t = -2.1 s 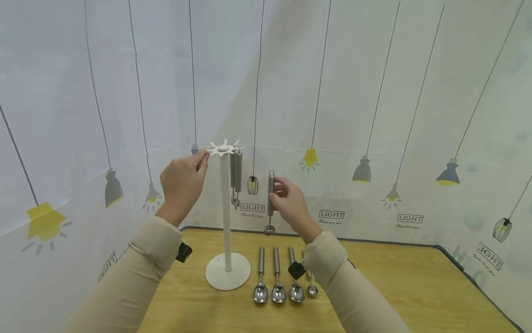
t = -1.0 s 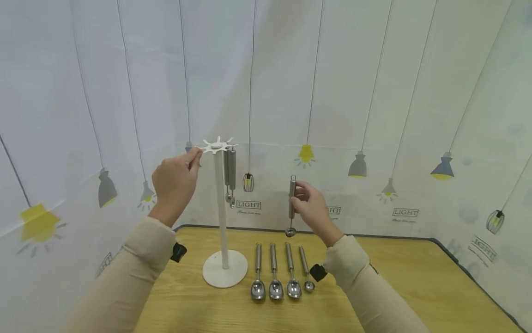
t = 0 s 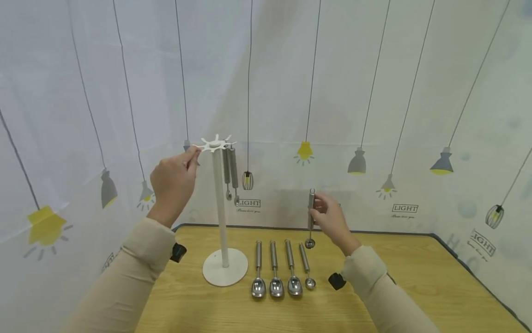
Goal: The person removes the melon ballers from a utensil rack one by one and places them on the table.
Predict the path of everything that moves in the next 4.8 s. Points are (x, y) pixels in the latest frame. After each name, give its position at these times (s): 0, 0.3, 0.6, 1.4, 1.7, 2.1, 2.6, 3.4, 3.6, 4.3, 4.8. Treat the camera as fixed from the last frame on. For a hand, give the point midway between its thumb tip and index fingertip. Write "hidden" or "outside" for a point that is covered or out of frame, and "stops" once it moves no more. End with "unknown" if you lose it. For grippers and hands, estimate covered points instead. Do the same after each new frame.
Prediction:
steel melon baller: (311, 217) (314, 224) (319, 231) (322, 256) (322, 256) (321, 257) (318, 260) stops
right hand: (309, 200) (313, 205) (317, 212) (319, 235) (318, 237) (317, 240) (315, 245) stops

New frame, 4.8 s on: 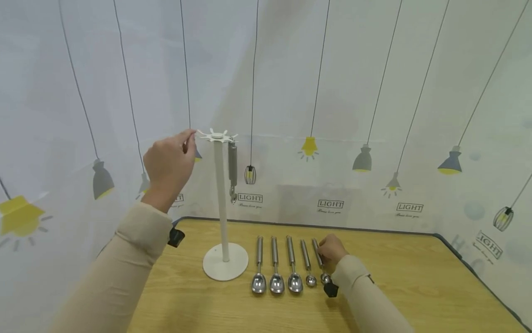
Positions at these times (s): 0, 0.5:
left hand: (199, 135) (219, 139)

